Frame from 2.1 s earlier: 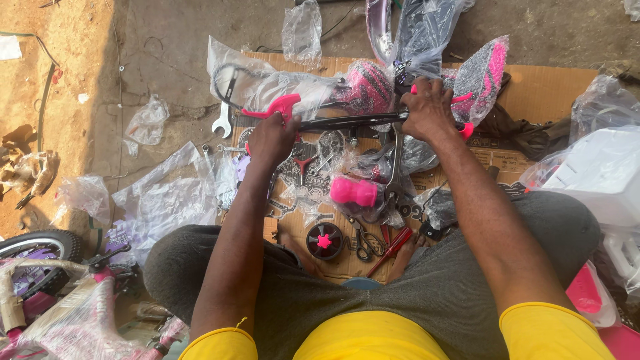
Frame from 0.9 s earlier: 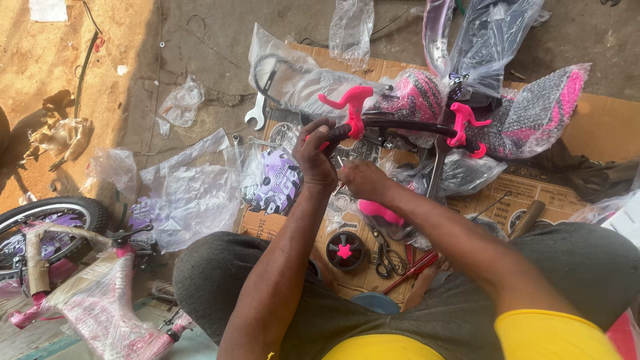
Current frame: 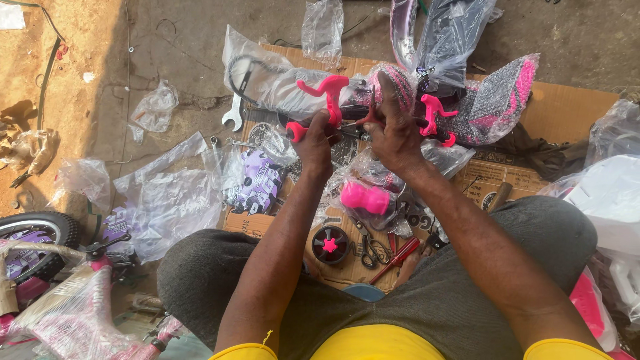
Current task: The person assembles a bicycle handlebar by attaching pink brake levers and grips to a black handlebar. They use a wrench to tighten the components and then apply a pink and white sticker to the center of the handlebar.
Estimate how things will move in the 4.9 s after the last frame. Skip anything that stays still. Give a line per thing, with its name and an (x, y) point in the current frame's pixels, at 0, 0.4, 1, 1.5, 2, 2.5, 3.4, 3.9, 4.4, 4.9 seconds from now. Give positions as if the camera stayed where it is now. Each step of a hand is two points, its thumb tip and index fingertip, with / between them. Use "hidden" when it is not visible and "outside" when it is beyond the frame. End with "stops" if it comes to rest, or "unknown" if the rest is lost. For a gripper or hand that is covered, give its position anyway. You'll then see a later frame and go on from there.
red Y-shaped hex wrench: (371, 116) (367, 115) (373, 119) (368, 114) (362, 126) (369, 127) (369, 131) stops
left hand: (323, 111)/(329, 111) (324, 111)/(331, 113) (326, 109)/(333, 109) (325, 110)/(332, 109) (327, 111)/(333, 111) (328, 115)/(334, 115) (329, 118)/(335, 118) (329, 117)/(336, 118) stops
right hand: (370, 124)/(384, 75) (365, 123)/(371, 99) (374, 116)/(375, 105) (364, 118)/(368, 103) (362, 132)/(365, 124) (388, 137)/(387, 116) (378, 126)/(387, 129) (381, 128)/(391, 125) (382, 125)/(392, 123) (375, 129)/(390, 129)

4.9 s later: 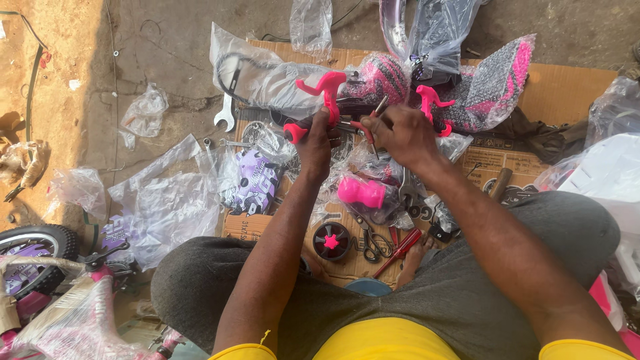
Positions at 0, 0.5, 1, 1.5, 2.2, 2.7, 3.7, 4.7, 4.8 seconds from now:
black handlebar with pink brake levers: (360, 109) (359, 108) (355, 109) (357, 109) (357, 107) (355, 106) (368, 108) (376, 113) (375, 113)
red Y-shaped hex wrench: (366, 125) (365, 126) (363, 124) (365, 124) (364, 122) (361, 122) (369, 126) (450, 126) (450, 127)
left hand: (323, 110)/(332, 116) (323, 109)/(333, 117) (322, 109)/(331, 116) (323, 106)/(331, 117) (322, 104)/(330, 112) (321, 106)/(329, 115) (327, 109)/(336, 114) (349, 118)/(344, 117) (350, 121)/(346, 124)
right hand: (370, 120)/(385, 120) (360, 128)/(364, 130) (366, 133)/(368, 118) (379, 131)/(383, 115) (376, 129)/(376, 112) (357, 112)/(362, 125) (367, 125)/(366, 123) (443, 123)/(449, 120) (445, 123)/(449, 120)

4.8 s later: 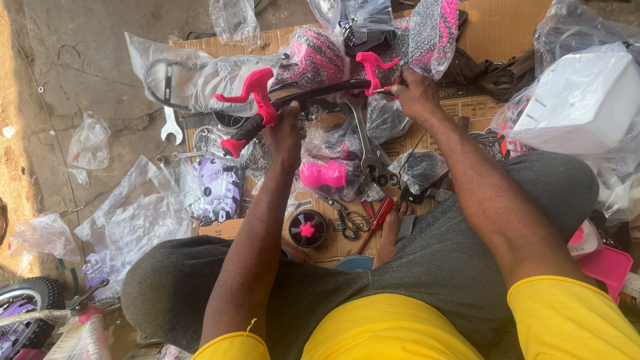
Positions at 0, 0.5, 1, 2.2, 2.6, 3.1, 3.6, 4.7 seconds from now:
black handlebar with pink brake levers: (318, 91) (311, 96) (314, 103) (293, 112) (293, 107) (288, 111) stops
red Y-shaped hex wrench: (396, 88) (398, 91) (397, 95) (379, 80) (370, 78) (365, 76) (365, 76) (356, 72)
left hand: (294, 105)/(292, 109) (369, 98)/(360, 76) (375, 107)/(362, 90) (367, 90)/(347, 64) (366, 85)/(346, 69) (350, 80)/(337, 69) (351, 84)/(335, 72) (347, 84)/(332, 74)
right hand: (389, 84)/(393, 80) (389, 83)/(394, 80) (385, 87)/(389, 86) (372, 66)/(377, 76) (373, 84)/(392, 68) (374, 66)/(387, 61) (355, 61)/(376, 80) (343, 67)/(374, 76)

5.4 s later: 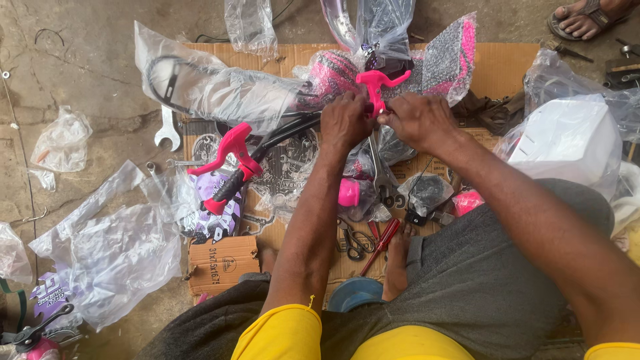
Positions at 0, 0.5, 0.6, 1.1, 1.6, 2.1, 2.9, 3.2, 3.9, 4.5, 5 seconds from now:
black handlebar with pink brake levers: (300, 123) (298, 119) (294, 120) (278, 148) (286, 152) (292, 152) (296, 157) (296, 160) (300, 163) (333, 145) (338, 149)
red Y-shaped hex wrench: (388, 113) (400, 109) (395, 104) (368, 94) (379, 107) (383, 103) hidden hidden (394, 114) (385, 117) (385, 118)
left hand: (377, 117)/(363, 93) (376, 120)/(366, 89) (365, 114)/(358, 97) (338, 117)/(338, 109) (345, 131)/(344, 125) (347, 139)/(346, 130) (345, 140)/(348, 133) (345, 139)/(346, 132) (348, 139)/(350, 134) (380, 142)/(384, 137) (396, 147)/(394, 144)
right hand: (383, 117)/(395, 111) (379, 108)/(379, 107) (379, 108)/(380, 108) (362, 110)/(360, 107) (374, 116)/(382, 117) (401, 123)/(382, 116) (375, 142)/(394, 134) (371, 141)/(381, 136) (391, 131)/(389, 104) (451, 145)/(452, 121) (493, 140)/(501, 131)

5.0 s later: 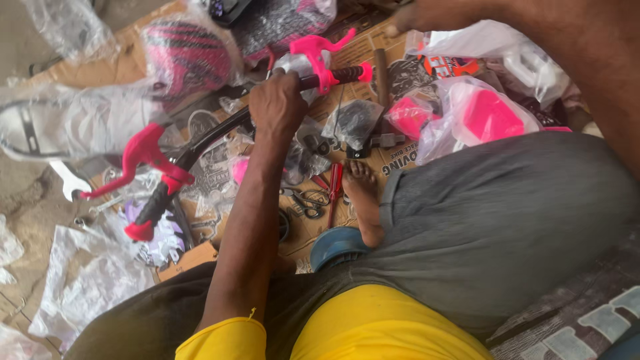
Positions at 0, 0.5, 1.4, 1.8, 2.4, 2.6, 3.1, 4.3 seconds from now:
black handlebar with pink brake levers: (240, 118) (248, 99) (183, 135) (136, 107) (165, 89) (159, 98) (100, 146) (100, 146)
pink printed pad cover: hidden hidden outside outside (176, 27) (169, 47) (110, 121) (136, 85)
white foam tube: hidden hidden hidden hidden hidden hidden (53, 51) (139, 45)
white plastic basket in a clear bag: (470, 38) (484, 31) outside (430, 3) stops
left hand: (299, 86)/(296, 84) (321, 72)/(320, 71) (230, 93)/(225, 90) (195, 72)/(196, 67) (211, 94)/(199, 72) (203, 70)/(188, 52) (120, 99)/(108, 65) (189, 97)/(141, 73)
right hand: (388, 32)/(398, 14) (438, 68)/(443, 64) (408, 31)/(405, 21) outside (249, 68)/(240, 62) (237, 75)/(195, 29) (180, 103)/(174, 87) (172, 52)/(170, 62)

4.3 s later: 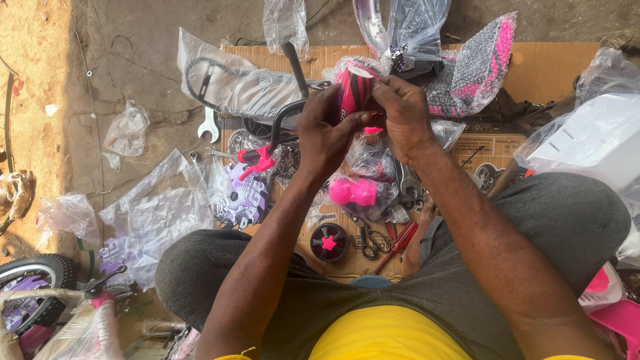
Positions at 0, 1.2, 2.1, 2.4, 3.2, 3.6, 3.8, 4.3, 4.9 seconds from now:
black handlebar with pink brake levers: (296, 108) (296, 108) (296, 108) (296, 108) (316, 114) (317, 77) (329, 102) (325, 117) (332, 126)
pink printed pad cover: (354, 95) (338, 108) (367, 110) (368, 146) stops
white foam tube: (360, 70) (328, 66) (285, 112) (317, 115) (371, 90) (382, 56) (393, 58) (369, 66) (348, 106)
left hand: (369, 118)/(347, 87) (334, 96)/(333, 82) (308, 115)/(296, 109) (316, 97)/(322, 103) (269, 113)/(283, 116) (250, 87)/(267, 79) (268, 114)/(284, 105) (258, 119)/(271, 114) (302, 109)/(313, 98)
right hand: (376, 85)/(367, 89) (352, 100)/(348, 102) (384, 96)/(386, 98) (349, 136)/(355, 105) (367, 105)/(369, 83) (377, 75)/(386, 44) (386, 67)/(395, 32) (365, 93)/(379, 60) (357, 126)/(359, 97)

